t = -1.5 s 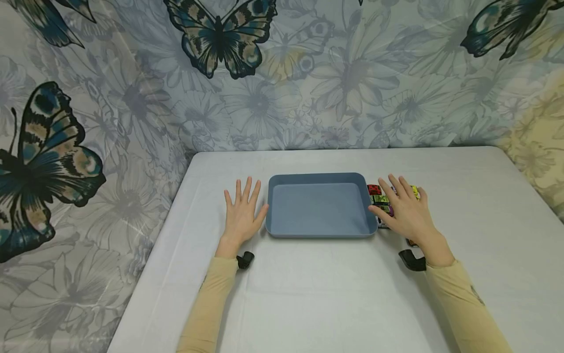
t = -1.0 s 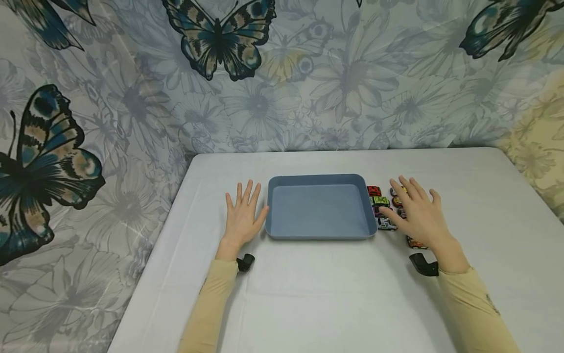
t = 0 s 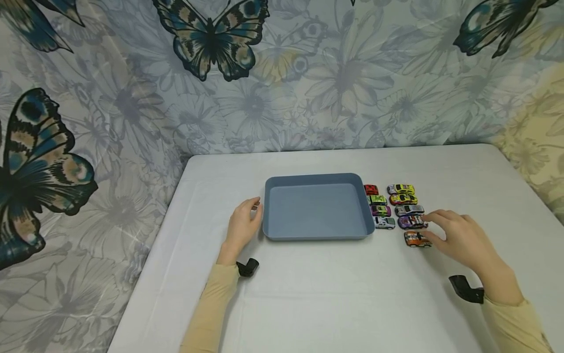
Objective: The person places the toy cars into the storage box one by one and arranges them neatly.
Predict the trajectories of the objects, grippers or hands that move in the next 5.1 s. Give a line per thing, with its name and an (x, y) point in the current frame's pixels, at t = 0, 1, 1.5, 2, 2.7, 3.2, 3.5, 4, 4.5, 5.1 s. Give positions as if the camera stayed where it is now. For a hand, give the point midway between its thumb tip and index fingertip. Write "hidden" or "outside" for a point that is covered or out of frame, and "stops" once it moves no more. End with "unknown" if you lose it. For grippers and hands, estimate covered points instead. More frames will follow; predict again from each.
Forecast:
orange toy car: (418, 238) (417, 237) (417, 236) (411, 221) (362, 191) (328, 187) (314, 189) (298, 188) (282, 190) (278, 192)
right hand: (432, 228) (428, 239) (427, 239) (420, 222) (371, 194) (338, 189) (323, 191) (305, 191) (290, 192) (287, 193)

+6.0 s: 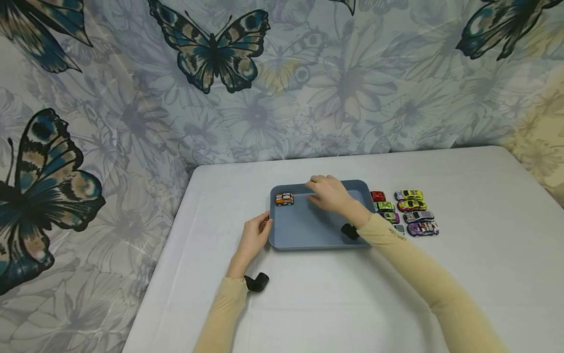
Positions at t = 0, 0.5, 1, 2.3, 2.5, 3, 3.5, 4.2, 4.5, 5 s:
purple and white toy car: (423, 228) (423, 228) (423, 228) (423, 228) (423, 228) (425, 219) (408, 200) (365, 193) (347, 192) (318, 196)
right hand: (314, 193) (364, 194) (416, 209) (439, 230) (441, 230) (442, 220) (426, 205) (379, 196) (361, 195) (331, 198)

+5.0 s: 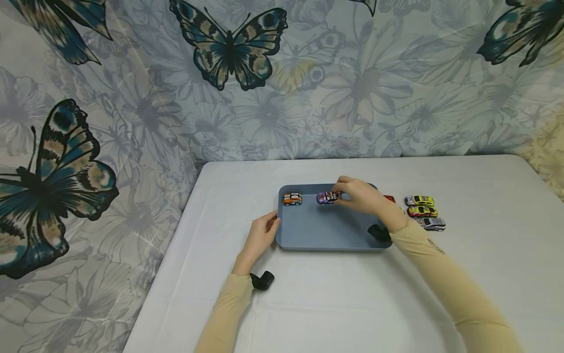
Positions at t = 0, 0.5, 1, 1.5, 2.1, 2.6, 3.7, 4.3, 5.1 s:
purple and white toy car: (329, 197) (311, 203) (299, 208) (293, 208) stops
right hand: (341, 200) (324, 205) (311, 209) (305, 211) (307, 208) (347, 203) (443, 224) stops

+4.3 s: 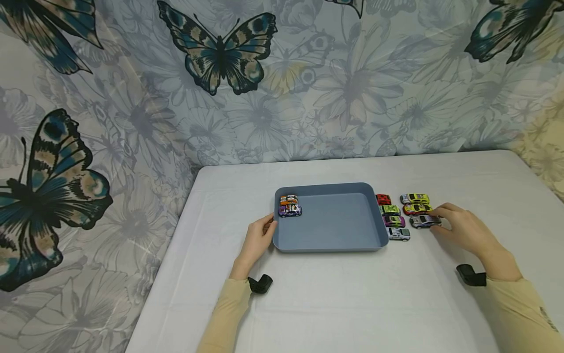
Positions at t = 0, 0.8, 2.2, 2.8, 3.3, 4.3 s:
silver toy car: (425, 222) (425, 220) (339, 208) (312, 214) (298, 219) (288, 221)
right hand: (441, 222) (440, 222) (352, 210) (324, 216) (311, 220) (301, 222)

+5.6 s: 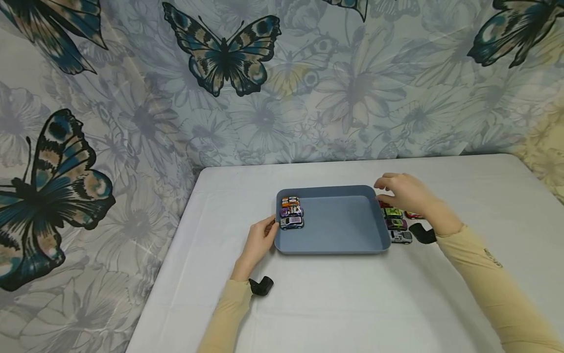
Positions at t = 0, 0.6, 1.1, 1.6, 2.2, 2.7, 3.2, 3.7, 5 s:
yellow toy car with red trim: (416, 216) (416, 216) (420, 212) (420, 212) (421, 204) (398, 200) (358, 209) (330, 222) (294, 232)
right hand: (384, 196) (430, 209) (435, 211) (435, 214) (438, 208) (415, 204) (375, 212) (344, 224) (309, 232)

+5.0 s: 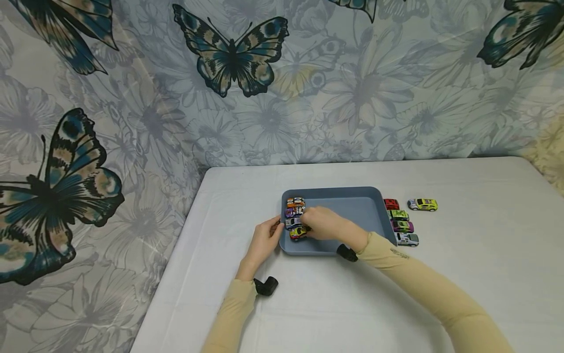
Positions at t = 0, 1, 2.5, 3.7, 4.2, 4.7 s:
yellow and white toy car: (422, 204) (422, 204) (422, 204) (423, 203) (419, 196) (391, 195)
right hand: (315, 233) (308, 234) (434, 203) (438, 204) (434, 197) (405, 199)

